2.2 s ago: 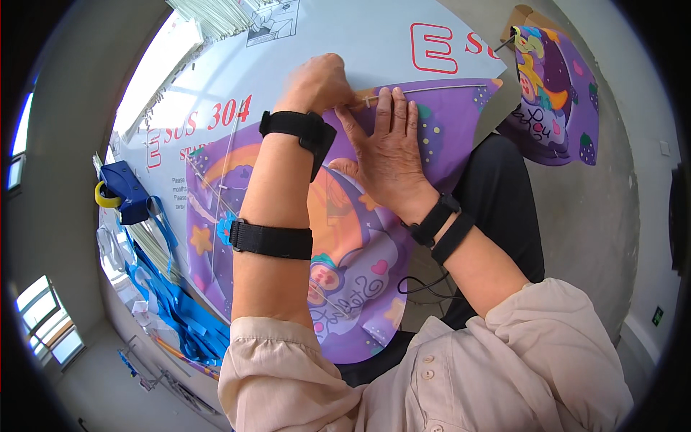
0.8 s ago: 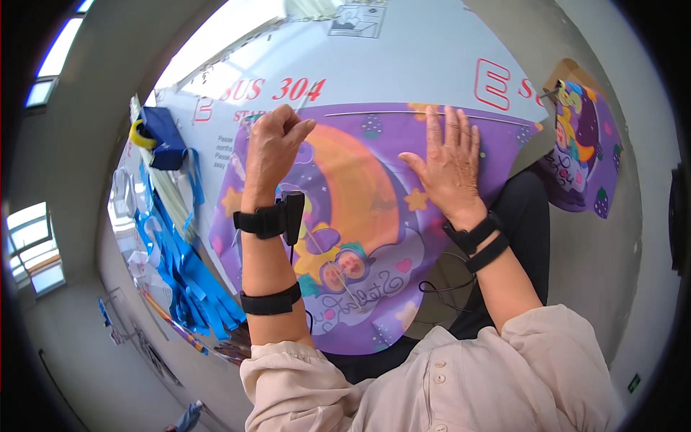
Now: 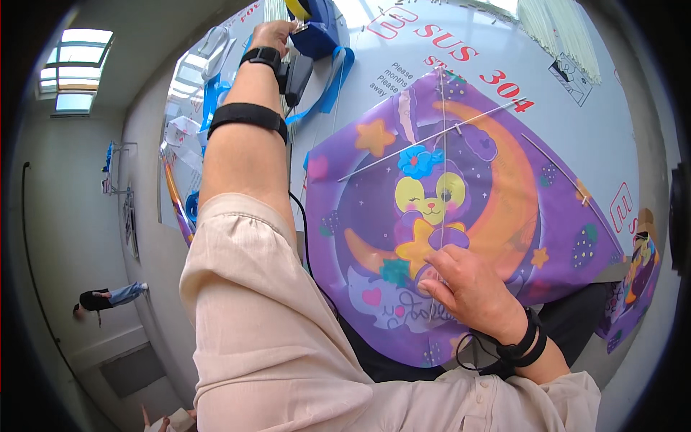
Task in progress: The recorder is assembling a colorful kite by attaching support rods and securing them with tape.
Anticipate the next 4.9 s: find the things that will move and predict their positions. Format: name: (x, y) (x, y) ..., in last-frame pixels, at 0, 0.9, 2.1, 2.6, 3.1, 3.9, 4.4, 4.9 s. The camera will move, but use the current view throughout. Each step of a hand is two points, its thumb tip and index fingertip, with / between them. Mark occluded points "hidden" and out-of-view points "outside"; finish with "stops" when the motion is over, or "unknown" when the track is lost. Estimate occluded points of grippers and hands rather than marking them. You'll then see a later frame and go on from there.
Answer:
small clear tape piece: hidden hidden (299, 28) (300, 29) (297, 31) (326, 138) (349, 225) (370, 244)
left hand: (295, 21)/(291, 28) (282, 35)/(273, 37) (289, 28)/(289, 35) (291, 33)/(291, 37) (290, 39)/(290, 44) (305, 65)/(303, 69) (346, 213)/(347, 220) (364, 234)/(366, 240)
right hand: (426, 282)/(435, 263) (308, 140)/(306, 137) (343, 244)/(345, 239) (338, 114)/(343, 107) (328, 92)/(330, 99) (314, 19)/(314, 19) (315, 21)/(318, 19) (331, 22)/(331, 26)

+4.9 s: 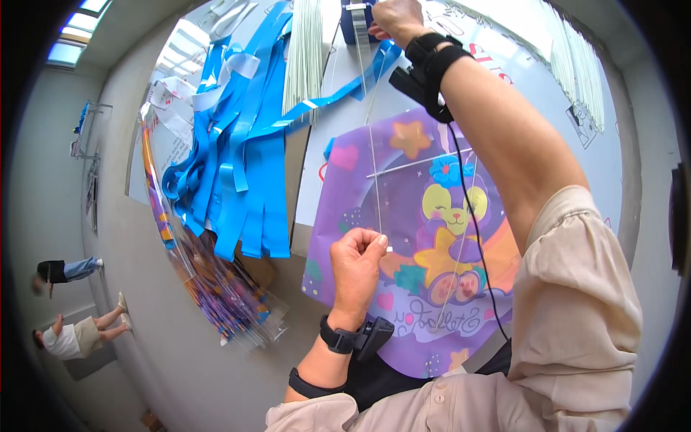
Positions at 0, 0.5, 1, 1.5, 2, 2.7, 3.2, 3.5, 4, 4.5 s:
purple cartoon kite sail: (464, 216) (464, 216) (464, 216) (464, 216) (464, 216) (464, 216) (454, 219) stops
small clear tape piece: (389, 248) (382, 252) (382, 261) (377, 262) (389, 310) (552, 189) (538, 144) hidden hidden hidden
small clear tape piece: (357, 6) (355, 8) (360, 8) (356, 7) (585, 98) (607, 288) (595, 272) stops
left hand: (384, 237)/(385, 244) (378, 240)/(378, 246) (378, 246)/(376, 252) (374, 253)/(373, 257) (390, 304)/(385, 306) (552, 188)/(550, 188) (541, 138)/(535, 139) (540, 138)/(535, 139) (533, 138)/(528, 139) (533, 140)/(527, 140)
right hand: (380, 10)/(377, 15) (357, 14)/(359, 17) (361, 6)/(363, 8) (356, 19)/(357, 23) (594, 82)/(590, 84) (609, 293)/(609, 295) (598, 274)/(596, 276) stops

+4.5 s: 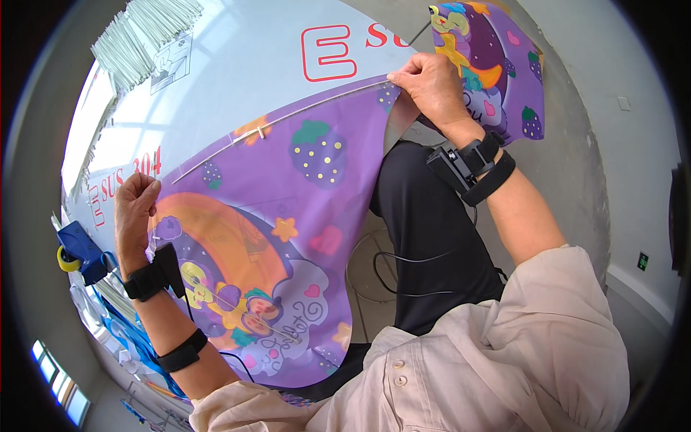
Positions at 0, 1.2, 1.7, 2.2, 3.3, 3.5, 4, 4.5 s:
purple cartoon kite sail: (232, 256) (233, 257) (232, 256) (233, 257) (246, 258) (252, 256) (253, 255) (247, 257)
left hand: (156, 179)/(154, 190) (155, 177)/(155, 188) (158, 178)/(157, 189) (158, 178)/(156, 188) (172, 177)/(172, 179) stops

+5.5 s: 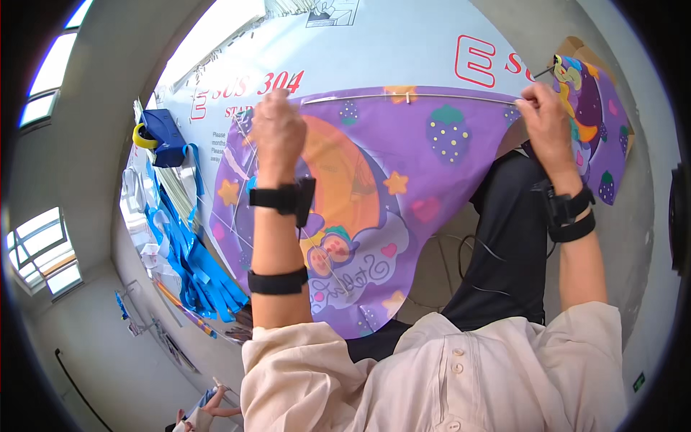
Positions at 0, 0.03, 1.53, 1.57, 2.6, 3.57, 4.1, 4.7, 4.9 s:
clear tape strip: hidden hidden hidden hidden hidden (160, 156) (200, 137) (309, 104) (365, 90)
left hand: (305, 104)/(297, 89) (319, 108)/(312, 83) (407, 131)/(396, 94) (407, 131)/(396, 94) (154, 149)/(154, 151) (157, 152)/(151, 153) (171, 164)/(168, 166) (318, 109)/(297, 93) (378, 95)/(356, 79)
right hand: (513, 104)/(522, 100) (506, 108)/(513, 97) (413, 139)/(422, 95) (414, 139)/(422, 95) (424, 143)/(446, 93) unknown

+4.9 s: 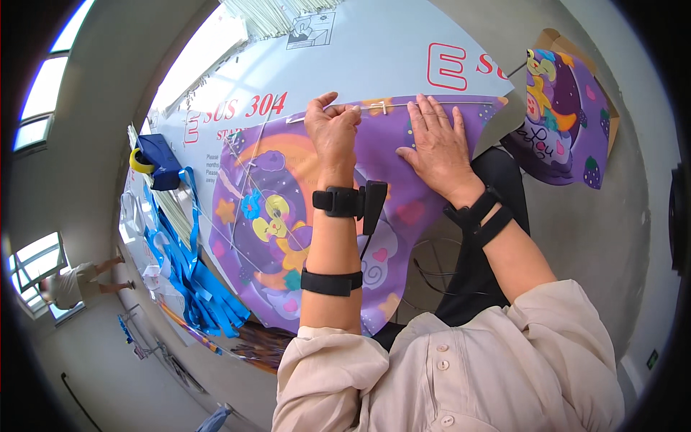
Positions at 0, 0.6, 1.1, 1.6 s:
clear tape strip: (344, 106) (361, 106) (375, 106) (362, 109)
left hand: (357, 109)/(336, 95) (363, 107)/(343, 96) (367, 105)/(340, 96) (338, 126)/(321, 119)

